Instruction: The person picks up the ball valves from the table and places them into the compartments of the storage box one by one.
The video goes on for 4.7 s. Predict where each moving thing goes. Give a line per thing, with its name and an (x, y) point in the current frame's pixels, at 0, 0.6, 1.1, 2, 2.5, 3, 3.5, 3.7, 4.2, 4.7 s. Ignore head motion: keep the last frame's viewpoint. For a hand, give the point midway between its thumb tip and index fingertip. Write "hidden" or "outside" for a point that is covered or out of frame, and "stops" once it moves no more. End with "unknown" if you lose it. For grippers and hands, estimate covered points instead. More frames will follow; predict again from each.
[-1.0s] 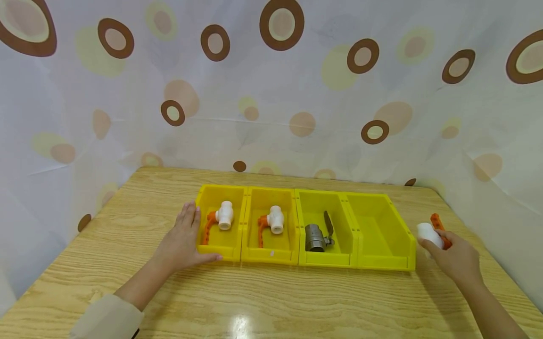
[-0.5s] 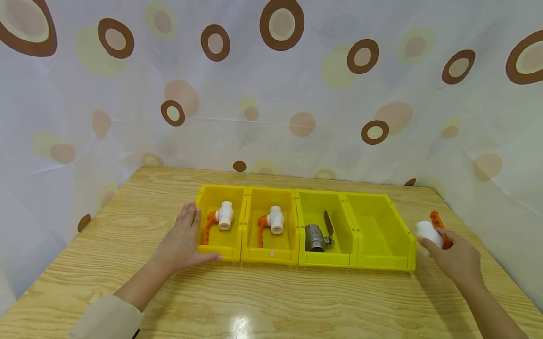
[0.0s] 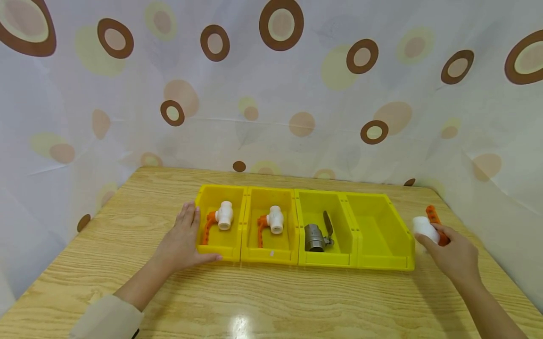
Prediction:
white ball valve with orange handle: (428, 229) (418, 225) (406, 224) (386, 222) (379, 225) (375, 227) (374, 230) (373, 231) stops
right hand: (424, 229) (414, 226) (403, 224) (384, 222) (376, 225) (372, 226) (373, 229) (372, 230) stops

